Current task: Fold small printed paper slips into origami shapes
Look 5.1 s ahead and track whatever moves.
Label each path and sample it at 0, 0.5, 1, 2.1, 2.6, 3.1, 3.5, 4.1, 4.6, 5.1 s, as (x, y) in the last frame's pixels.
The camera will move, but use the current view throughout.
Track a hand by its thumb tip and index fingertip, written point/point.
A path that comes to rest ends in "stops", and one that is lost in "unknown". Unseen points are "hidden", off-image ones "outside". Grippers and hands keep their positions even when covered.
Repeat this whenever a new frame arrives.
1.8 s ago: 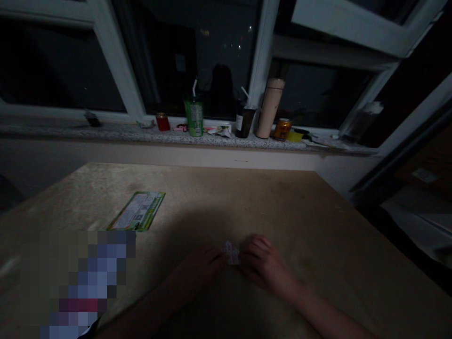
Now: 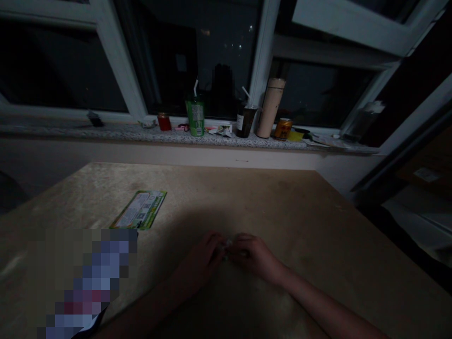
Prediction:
small folded printed paper slip: (227, 249) (228, 249) hidden (220, 252) (220, 251) (220, 251) (218, 252) (219, 250) (219, 250) (225, 250)
left hand: (222, 250)/(227, 248) (223, 251)/(229, 247) (222, 249)/(229, 245) (236, 326)/(241, 268) (235, 328)/(240, 265) (234, 331)/(235, 266) (234, 321)/(234, 265) (231, 319)/(234, 266) (229, 311)/(230, 260) (230, 319)/(232, 257)
right hand: (231, 255)/(227, 256) (228, 252)/(228, 250) stops

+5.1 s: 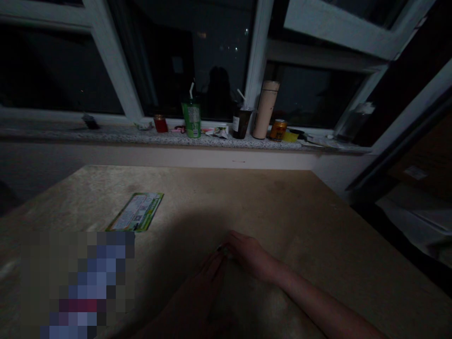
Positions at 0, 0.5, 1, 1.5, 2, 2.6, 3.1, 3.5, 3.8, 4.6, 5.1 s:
small folded printed paper slip: (222, 250) (229, 249) stops
right hand: (227, 248)/(222, 250) (243, 256)/(246, 256) (242, 254)/(246, 257) (241, 256)/(246, 253) (241, 257)/(244, 252) (241, 255)/(245, 251) (246, 257)/(247, 250) (245, 258)/(245, 251) (245, 260)/(245, 250) (245, 258)/(243, 254) (247, 257)/(240, 252)

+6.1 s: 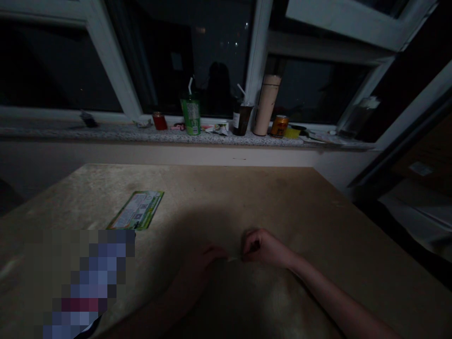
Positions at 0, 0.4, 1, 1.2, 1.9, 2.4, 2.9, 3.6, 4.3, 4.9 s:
small folded printed paper slip: (232, 258) (235, 263) (237, 259) (236, 259) (238, 258) (239, 259) (238, 260) (233, 267) (225, 261) (224, 259)
left hand: (211, 262)/(228, 259) (225, 281)/(239, 264) (225, 285)/(247, 268) (230, 287)/(247, 268) (234, 288)/(246, 267) (234, 289)/(246, 267) (233, 288)/(245, 266) (218, 288)/(238, 265) (214, 274)/(229, 268) (218, 272)/(226, 269)
right hand: (242, 262)/(245, 261) (243, 263)/(243, 261) (244, 260)/(242, 260) (244, 262)/(242, 259) (247, 258)/(243, 259) (247, 257)/(244, 257) (249, 254)/(244, 255) (242, 251)/(245, 249) (232, 271)/(230, 262) (225, 286)/(224, 275)

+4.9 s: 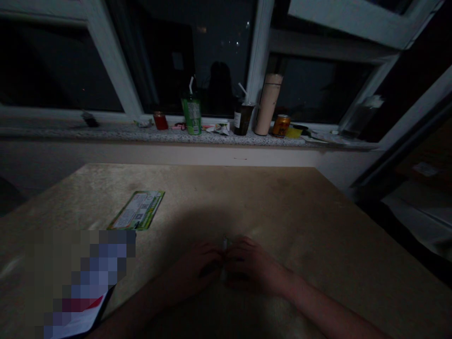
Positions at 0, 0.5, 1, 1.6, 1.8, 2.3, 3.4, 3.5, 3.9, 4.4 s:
small folded printed paper slip: (225, 260) (227, 249) (226, 246) (225, 248) (225, 249) (222, 257) stops
left hand: (219, 273)/(227, 269) (218, 273)/(228, 263) (210, 279)/(228, 264) (220, 276)/(227, 269) (217, 276)/(226, 270) stops
right hand: (226, 287)/(225, 276) (226, 283)/(227, 285) (223, 280)/(222, 278) (229, 273)/(224, 268) (227, 271)/(224, 266) (225, 274)/(223, 266) (222, 270)/(222, 267) (221, 274)/(224, 268) stops

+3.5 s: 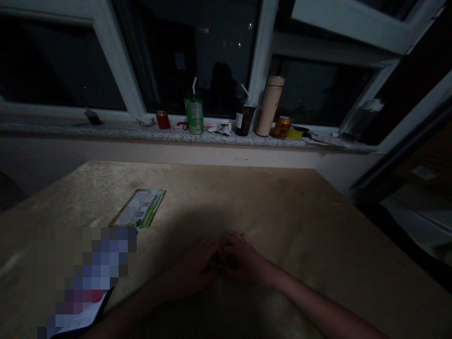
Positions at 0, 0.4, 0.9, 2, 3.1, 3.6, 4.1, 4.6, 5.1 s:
small folded printed paper slip: (219, 260) (219, 261) (220, 259) (220, 258) (223, 251) (225, 252) (224, 243) (226, 244) (227, 246)
left hand: (213, 272)/(222, 265) (212, 274)/(224, 263) (214, 273)/(224, 264) (211, 275)/(225, 265) (214, 254)/(222, 248) (207, 261)/(226, 235) (215, 260)/(224, 235) (215, 247)/(221, 225) (222, 257)/(229, 247)
right hand: (221, 272)/(224, 267) (221, 273)/(225, 265) (222, 272)/(226, 266) (227, 267)/(229, 266) (221, 267)/(219, 257) (223, 262)/(223, 239) (228, 253)/(219, 237) (230, 255)/(227, 227) (230, 245)/(234, 237)

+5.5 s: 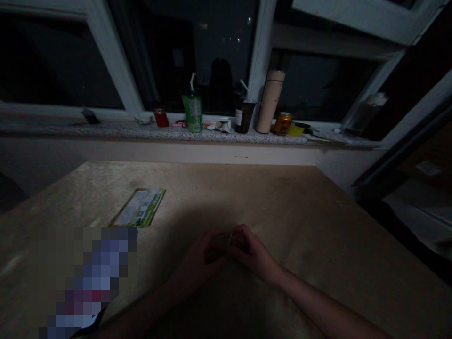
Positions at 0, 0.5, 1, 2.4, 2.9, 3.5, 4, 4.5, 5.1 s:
small folded printed paper slip: (229, 242) (226, 242) (227, 245) (224, 248) (223, 242) (222, 247) (221, 246) (223, 240) (226, 249)
left hand: (224, 260)/(226, 235) (228, 260)/(232, 235) (229, 261)/(231, 238) (219, 245)/(226, 238) (214, 238)/(224, 235) (226, 257)/(224, 245) (228, 260)/(224, 231) (228, 251)/(228, 247) (231, 262)/(228, 265)
right hand: (229, 249)/(230, 238) (227, 252)/(227, 236) (226, 257)/(225, 238) (234, 249)/(226, 240) (230, 246)/(231, 240) (233, 248)/(229, 244) (225, 251)/(228, 245) (228, 244)/(234, 244) (226, 245)/(227, 250)

